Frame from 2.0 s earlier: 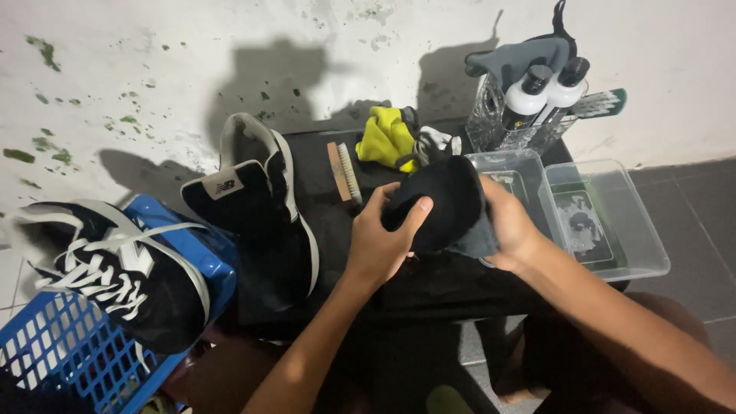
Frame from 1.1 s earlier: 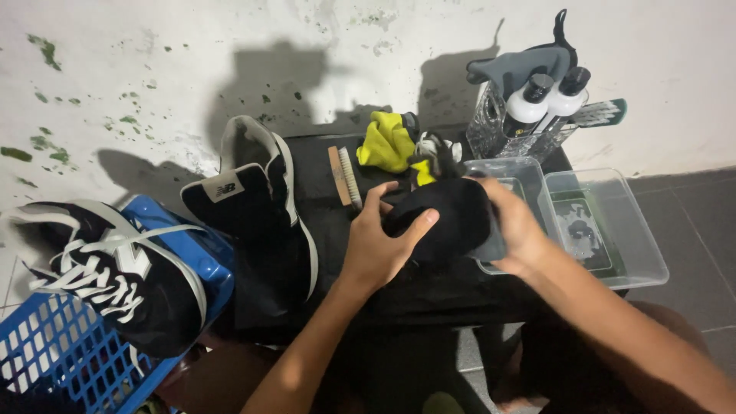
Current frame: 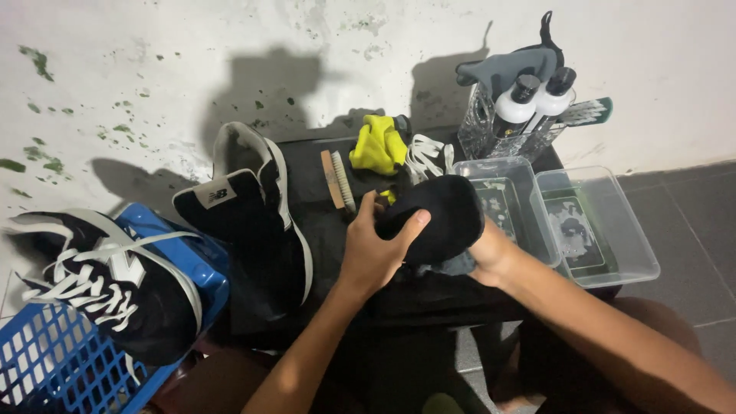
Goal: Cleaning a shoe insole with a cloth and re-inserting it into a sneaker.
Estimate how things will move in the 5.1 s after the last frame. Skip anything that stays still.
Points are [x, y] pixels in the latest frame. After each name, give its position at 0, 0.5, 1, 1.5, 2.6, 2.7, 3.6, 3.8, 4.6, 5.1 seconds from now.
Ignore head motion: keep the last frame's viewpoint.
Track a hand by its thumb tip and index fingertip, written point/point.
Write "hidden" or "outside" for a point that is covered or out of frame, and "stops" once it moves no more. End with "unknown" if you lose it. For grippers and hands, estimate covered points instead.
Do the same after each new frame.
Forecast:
black shoe insole: [437, 217] [441, 220] [442, 216] [448, 221] [415, 181] [412, 177] [416, 195] [419, 181] [417, 194] [417, 195]
gray and yellow cleaning cloth: [453, 263] [438, 173] [444, 169] [463, 266] [495, 177] [510, 163] [459, 169] [431, 206] [462, 176] [462, 180]
left hand: [430, 212]/[384, 193] [441, 218]/[406, 194] [431, 211]/[393, 186] [434, 223]/[413, 213] [392, 196]/[384, 198] [387, 196]/[383, 197] [407, 215]/[405, 186] stops
right hand: [479, 172]/[465, 187] [477, 173]/[462, 193] [478, 179]/[461, 178] [482, 174]/[469, 190] [522, 137]/[497, 176] [525, 137]/[514, 168] [447, 187]/[473, 128] [422, 215]/[429, 174] [449, 193]/[452, 152] [450, 195]/[448, 155]

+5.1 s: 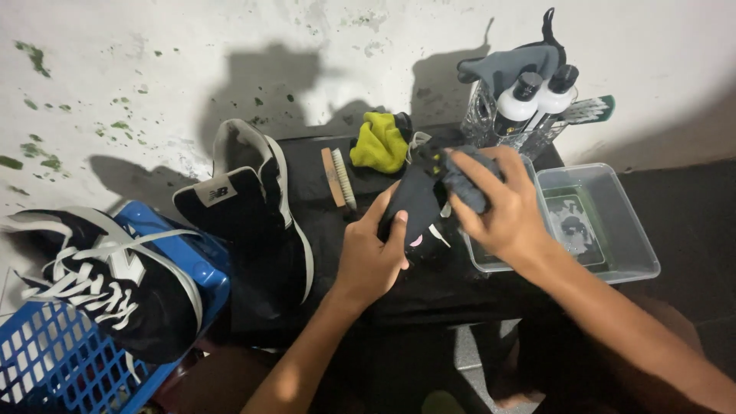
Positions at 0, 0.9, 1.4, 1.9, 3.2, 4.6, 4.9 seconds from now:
black shoe insole: [420, 193] [423, 175] [425, 177] [420, 179] [423, 177] [420, 179] [423, 204]
gray and yellow cleaning cloth: [466, 178] [434, 207] [435, 207] [441, 197] [429, 211] [440, 202] [468, 179]
left hand: [405, 217]/[404, 183] [401, 217]/[402, 199] [405, 221]/[402, 202] [407, 218]/[398, 191] [403, 219]/[401, 196] [404, 219]/[395, 194] [406, 225]/[404, 195]
right hand: [453, 193]/[452, 152] [425, 224]/[419, 191] [428, 223]/[418, 189] [432, 213]/[425, 179] [424, 229]/[413, 197] [433, 225]/[422, 189] [460, 196]/[451, 161]

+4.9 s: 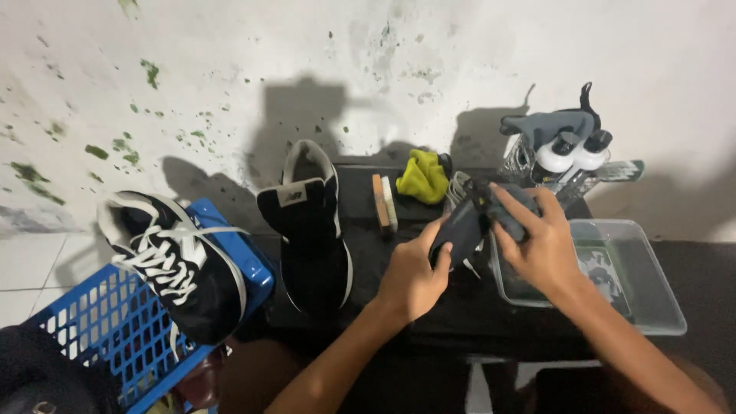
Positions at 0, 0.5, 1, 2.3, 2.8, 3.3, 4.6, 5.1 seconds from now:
black shoe insole: [465, 224] [465, 223] [470, 221] [473, 198] [470, 200] [471, 195] [470, 215] [462, 198]
gray and yellow cleaning cloth: [507, 208] [510, 204] [515, 199] [476, 226] [470, 233] [475, 228] [518, 200] [506, 209]
right hand: [497, 223]/[493, 190] [498, 218]/[497, 182] [502, 214]/[500, 177] [467, 244]/[459, 212] [467, 250]/[455, 224] [469, 244]/[458, 216] [504, 217]/[498, 182] [494, 232]/[483, 197]

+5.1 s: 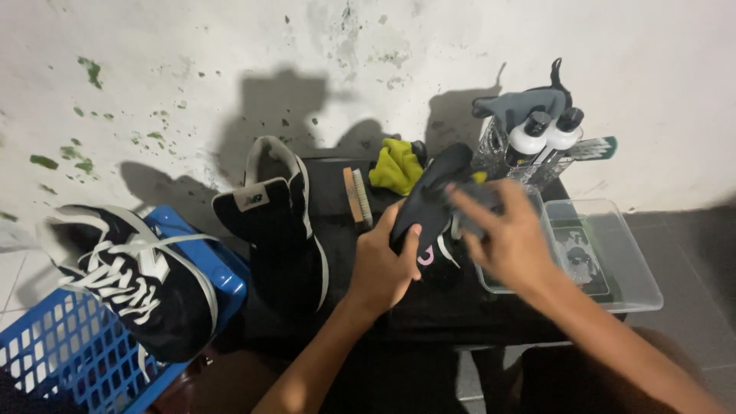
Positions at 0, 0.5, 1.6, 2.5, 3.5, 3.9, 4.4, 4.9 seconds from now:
black shoe insole: [429, 198] [424, 183] [454, 170] [460, 172] [458, 182] [448, 183] [452, 193] [459, 172]
gray and yellow cleaning cloth: [475, 205] [455, 216] [459, 203] [460, 214] [493, 185] [472, 185] [478, 187] [450, 213]
left hand: [419, 228]/[413, 205] [410, 242]/[411, 206] [419, 231]/[424, 188] [427, 238]/[423, 196] [428, 252]/[432, 200] [420, 255]/[420, 202] [421, 262]/[429, 209] [419, 247]/[415, 203]
right hand: [465, 229]/[451, 194] [453, 233]/[443, 203] [453, 227]/[438, 200] [451, 228]/[435, 210] [478, 206]/[466, 177] [466, 205]/[453, 183] [470, 205]/[461, 183] [447, 231]/[432, 213]

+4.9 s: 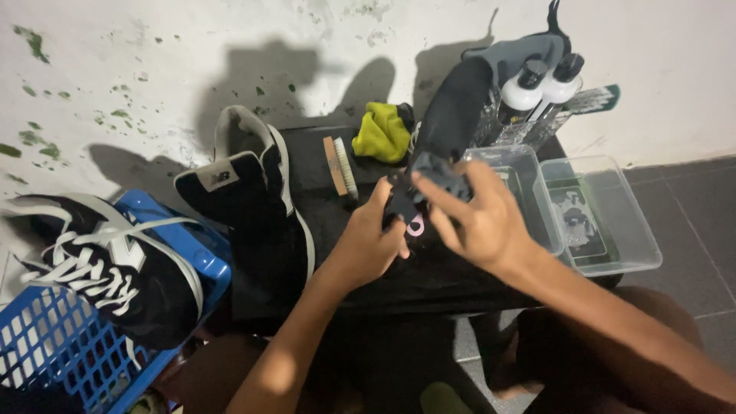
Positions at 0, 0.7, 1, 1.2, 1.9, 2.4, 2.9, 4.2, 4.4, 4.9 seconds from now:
black shoe insole: [444, 136] [443, 128] [433, 117] [436, 113] [426, 115] [417, 112] [409, 114] [436, 119] [445, 112] [444, 124]
gray and yellow cleaning cloth: [436, 182] [460, 153] [426, 187] [456, 160] [421, 194] [421, 199] [413, 213] [451, 166] [457, 161] [488, 171]
left hand: [403, 220]/[397, 173] [401, 222]/[406, 167] [398, 216]/[396, 159] [396, 217]/[394, 162] [400, 207]/[400, 165] [396, 202]/[394, 165] [372, 187]/[396, 175] [396, 186]/[407, 170] [416, 203]/[410, 166] [397, 202]/[373, 160]
right hand: [432, 201]/[416, 182] [454, 177]/[441, 149] [428, 207]/[411, 192] [451, 185]/[436, 164] [420, 217]/[403, 202] [423, 225]/[403, 210] [413, 228]/[400, 212] [445, 189]/[431, 161] [452, 178]/[438, 153] [469, 159]/[458, 137]

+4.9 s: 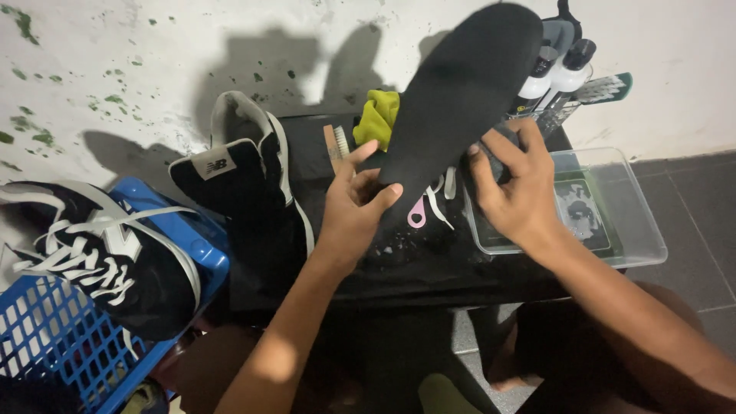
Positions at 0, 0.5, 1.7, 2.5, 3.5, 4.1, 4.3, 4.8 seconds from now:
black shoe insole: [452, 109] [399, 132] [415, 150] [417, 155] [427, 159] [424, 161] [417, 178] [416, 182]
gray and yellow cleaning cloth: [497, 159] [414, 201] [445, 166] [424, 193] [419, 195] [421, 192] [460, 155] [453, 156]
left hand: [401, 191]/[377, 146] [383, 172]/[402, 165] [399, 179]/[421, 163] [407, 222]/[413, 175] [411, 227]/[406, 162] [402, 208]/[407, 154] [399, 214]/[407, 153] [402, 215]/[409, 151]
right hand: [478, 146]/[466, 123] [410, 224]/[400, 194] [435, 180]/[427, 149] [423, 212]/[407, 185] [419, 215]/[399, 197] [422, 213]/[403, 191] [449, 172]/[434, 144] [444, 175]/[429, 146]

